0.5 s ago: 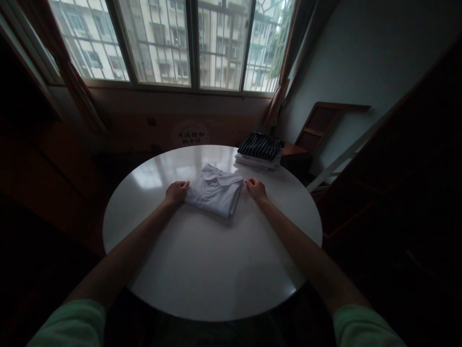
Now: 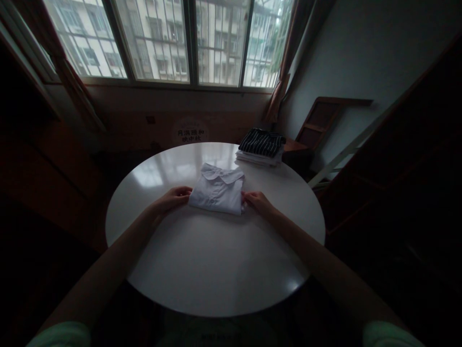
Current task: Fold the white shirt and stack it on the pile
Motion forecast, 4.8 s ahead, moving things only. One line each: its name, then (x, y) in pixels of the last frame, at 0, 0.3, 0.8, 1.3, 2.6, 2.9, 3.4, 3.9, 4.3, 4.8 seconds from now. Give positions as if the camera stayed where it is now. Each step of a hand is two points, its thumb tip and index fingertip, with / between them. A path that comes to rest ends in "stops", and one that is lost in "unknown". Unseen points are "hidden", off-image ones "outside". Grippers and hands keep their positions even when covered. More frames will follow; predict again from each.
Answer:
left hand: (193, 197)/(196, 195) (193, 202)/(198, 198) (192, 200)/(196, 199) (191, 200)/(192, 203) (192, 206)/(188, 207) (193, 206)/(188, 206) (193, 204)/(187, 206) (190, 194)/(186, 205) (190, 195)/(185, 206) (194, 206)/(184, 211)
right hand: (242, 192)/(244, 203) (237, 212)/(246, 213) (238, 212)/(245, 214) unknown

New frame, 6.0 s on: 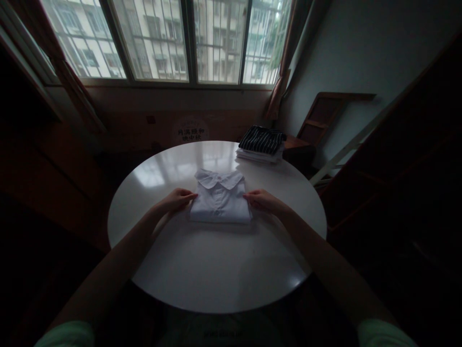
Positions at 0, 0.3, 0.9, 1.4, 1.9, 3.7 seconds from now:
left hand: (197, 196)/(191, 203) (199, 191)/(194, 199) (200, 191)/(195, 199) (200, 189)/(197, 195) (204, 190)/(198, 193) (205, 174)/(206, 172)
right hand: (240, 195)/(250, 202) (241, 188)/(249, 199) (242, 187)/(246, 195) (242, 186)/(243, 191) (239, 191)/(237, 191) (239, 180)/(232, 185)

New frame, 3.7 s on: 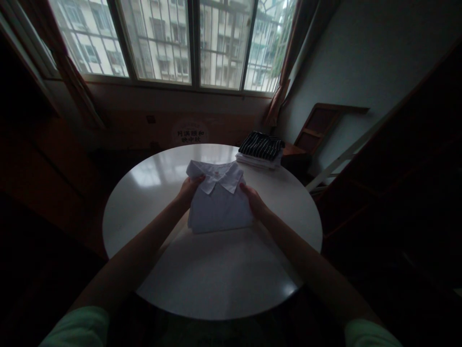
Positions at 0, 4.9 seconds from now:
white collared shirt: (218, 197) (274, 155)
pile of folded clothes with black striped garment: (260, 150) (270, 177)
left hand: (206, 177)/(206, 175) (245, 193)/(246, 185)
right hand: (238, 184)/(232, 189) (299, 180)/(295, 180)

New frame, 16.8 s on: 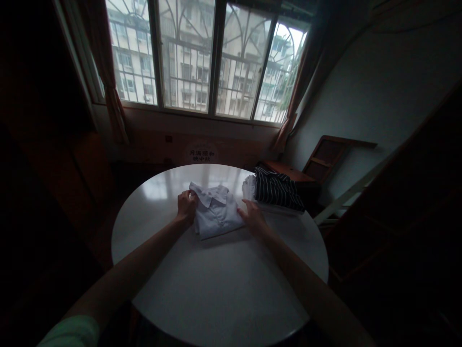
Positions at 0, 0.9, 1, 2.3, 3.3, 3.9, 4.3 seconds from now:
white collared shirt: (217, 210) (213, 209) (214, 211) (220, 218) stops
left hand: (196, 193)/(198, 195) (195, 184)/(215, 191) (199, 186)/(215, 193) (226, 209)/(224, 204) (224, 210)/(222, 209) stops
right hand: (239, 207)/(239, 200) (234, 208)/(232, 210) (232, 213)/(230, 212) (226, 214)/(228, 220) (227, 211)/(226, 212) (227, 209)/(230, 211) (228, 209)/(230, 211)

